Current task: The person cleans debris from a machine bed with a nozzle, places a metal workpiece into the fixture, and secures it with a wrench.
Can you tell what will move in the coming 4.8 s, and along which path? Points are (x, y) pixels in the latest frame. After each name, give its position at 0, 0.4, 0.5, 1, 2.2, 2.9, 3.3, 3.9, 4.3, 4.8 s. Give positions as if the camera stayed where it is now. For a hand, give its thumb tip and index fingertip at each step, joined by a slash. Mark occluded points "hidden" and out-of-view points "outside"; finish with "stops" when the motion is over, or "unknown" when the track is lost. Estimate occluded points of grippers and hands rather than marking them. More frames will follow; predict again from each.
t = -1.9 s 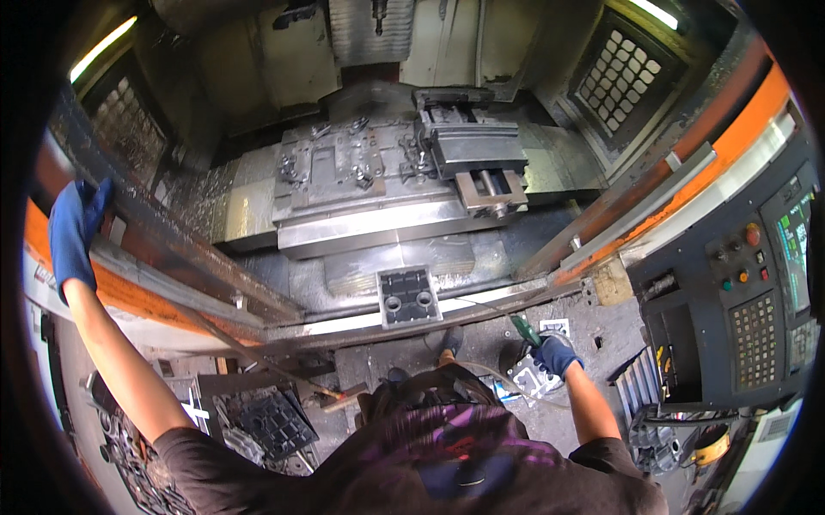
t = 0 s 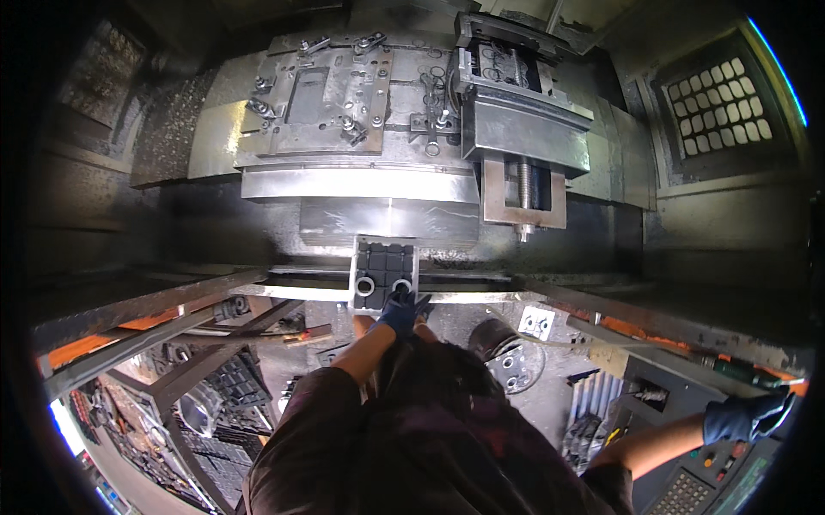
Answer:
green air blow gun: (748, 375) (737, 370) (738, 380) (758, 389) (758, 389) hidden hidden hidden hidden hidden
dark metal plate with two bores: (384, 274) (383, 278) (384, 277) (393, 280) (285, 202) (334, 91) (335, 95) stops
left hand: (414, 320)/(424, 290) (412, 309)/(419, 292) (415, 306)/(419, 289) (389, 303)/(394, 259) (251, 205)/(252, 191) (301, 92)/(295, 91) (303, 103)/(290, 89) (319, 92)/(308, 74) (320, 89)/(310, 70) (323, 85)/(309, 64)

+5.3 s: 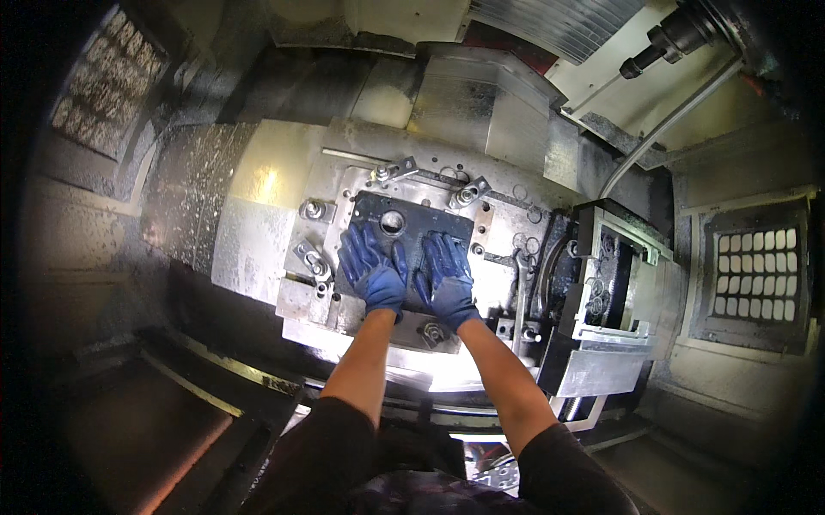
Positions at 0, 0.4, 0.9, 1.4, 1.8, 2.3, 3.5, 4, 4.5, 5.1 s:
right hand: (421, 275)/(430, 241) (484, 205)/(472, 183) (485, 201)/(452, 190) (487, 202)/(452, 195) (466, 188)/(442, 186) (467, 200)/(486, 198) (403, 179)/(397, 159) (401, 180)/(381, 178) (404, 179)/(378, 180) (396, 178)/(375, 178)

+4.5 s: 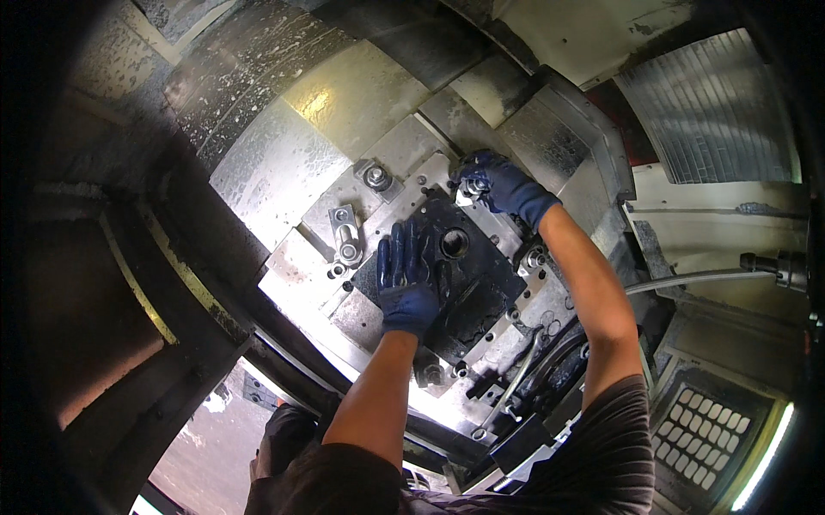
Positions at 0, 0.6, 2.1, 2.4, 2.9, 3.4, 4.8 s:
left hand: (440, 267)/(428, 228) (441, 265)/(430, 227) (444, 265)/(434, 228) (437, 270)/(447, 246) (338, 222)/(374, 216) (339, 242)/(358, 222) (366, 241)/(342, 226)
right hand: (478, 192)/(453, 177) (477, 190)/(457, 176) (473, 169)/(486, 183) (453, 270)/(470, 260) (428, 316)/(456, 300) (423, 319)/(455, 298) (415, 318)/(452, 297)

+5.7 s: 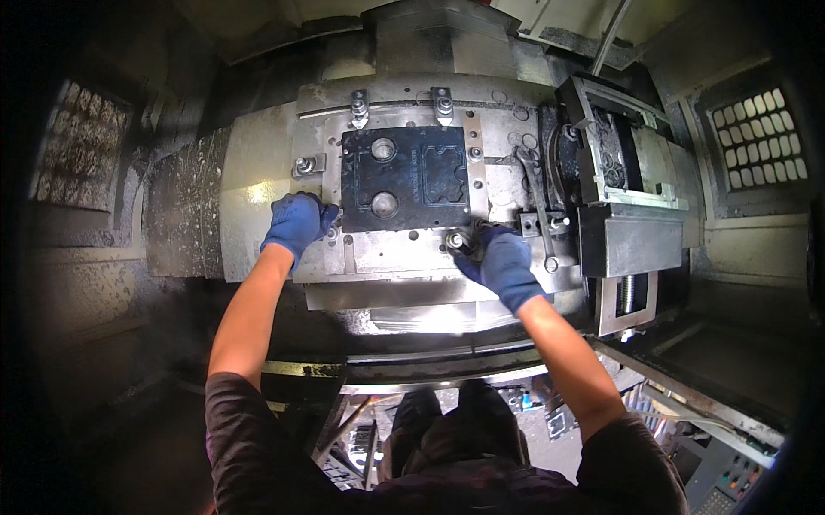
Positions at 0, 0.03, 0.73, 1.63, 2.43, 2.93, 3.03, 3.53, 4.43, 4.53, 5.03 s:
steel strap clamp with nut: (462, 241) (461, 240) (455, 237) (449, 240) (448, 232) hidden hidden hidden hidden hidden hidden
left hand: (332, 210)/(311, 215) (333, 209)/(312, 214) (437, 266)/(453, 267) (422, 237)/(458, 229) (435, 296)/(454, 294) (448, 514)/(456, 505) outside/(476, 509) (452, 511)/(462, 506) (448, 456)/(457, 459) (450, 455)/(459, 456) (442, 463)/(449, 460)
right hand: (458, 254)/(469, 238) (454, 253)/(465, 237) (441, 237)/(470, 234) (457, 234)/(460, 228) (458, 219)/(468, 221) (444, 188)/(464, 179) (442, 177)/(463, 169) (448, 279)/(442, 276) (439, 411)/(431, 400) (433, 407)/(425, 396) (424, 403)/(421, 395)

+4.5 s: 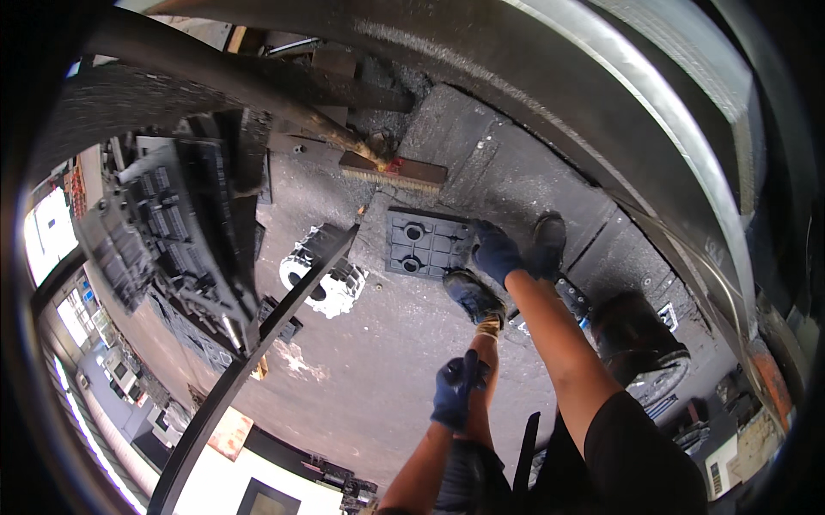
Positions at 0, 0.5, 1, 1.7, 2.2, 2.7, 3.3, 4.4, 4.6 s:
dark ribbed metal plate: (428, 245) (423, 244) (411, 284) (633, 360) hidden hidden hidden hidden hidden
left hand: (471, 356)/(482, 367) (442, 363)/(456, 364) (454, 411)/(465, 407) (482, 493)/(484, 473) outside/(733, 476) unknown
right hand: (479, 246)/(476, 220) (457, 236)/(459, 220) (435, 287)/(440, 287) (650, 375)/(651, 358) unknown

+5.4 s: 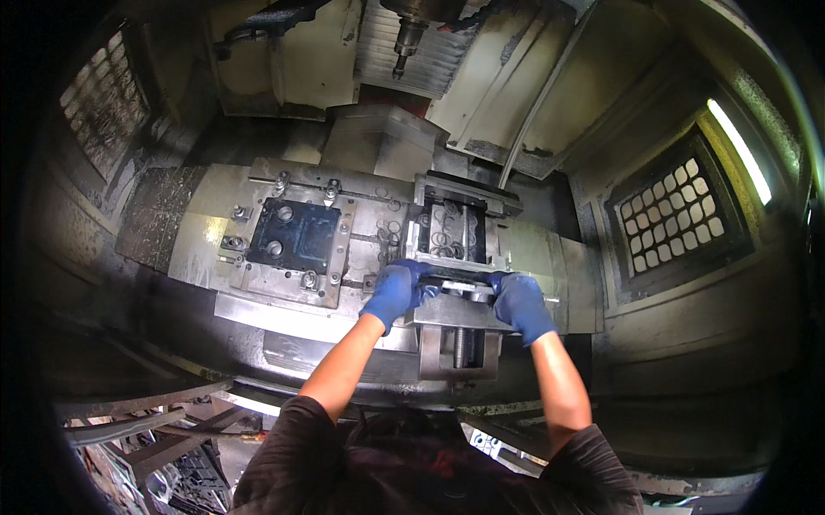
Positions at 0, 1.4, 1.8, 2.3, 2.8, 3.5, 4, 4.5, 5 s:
dark ribbed metal plate: (458, 282) (469, 299) (470, 301) (472, 302) (471, 300) (470, 301) (472, 304) stops
left hand: (419, 287)/(429, 267) (412, 273)/(409, 254) (412, 277)/(412, 268) (414, 278)/(410, 267) (410, 275)/(406, 265) (396, 225)/(406, 224) (430, 219)/(432, 209) (435, 213)/(434, 208) (435, 214)/(432, 203)
right hand: (497, 301)/(494, 285) (509, 319)/(491, 294) (506, 319)/(488, 291) (513, 321)/(496, 295) (507, 319)/(503, 296) (511, 324)/(492, 291) (506, 332)/(487, 293) stops

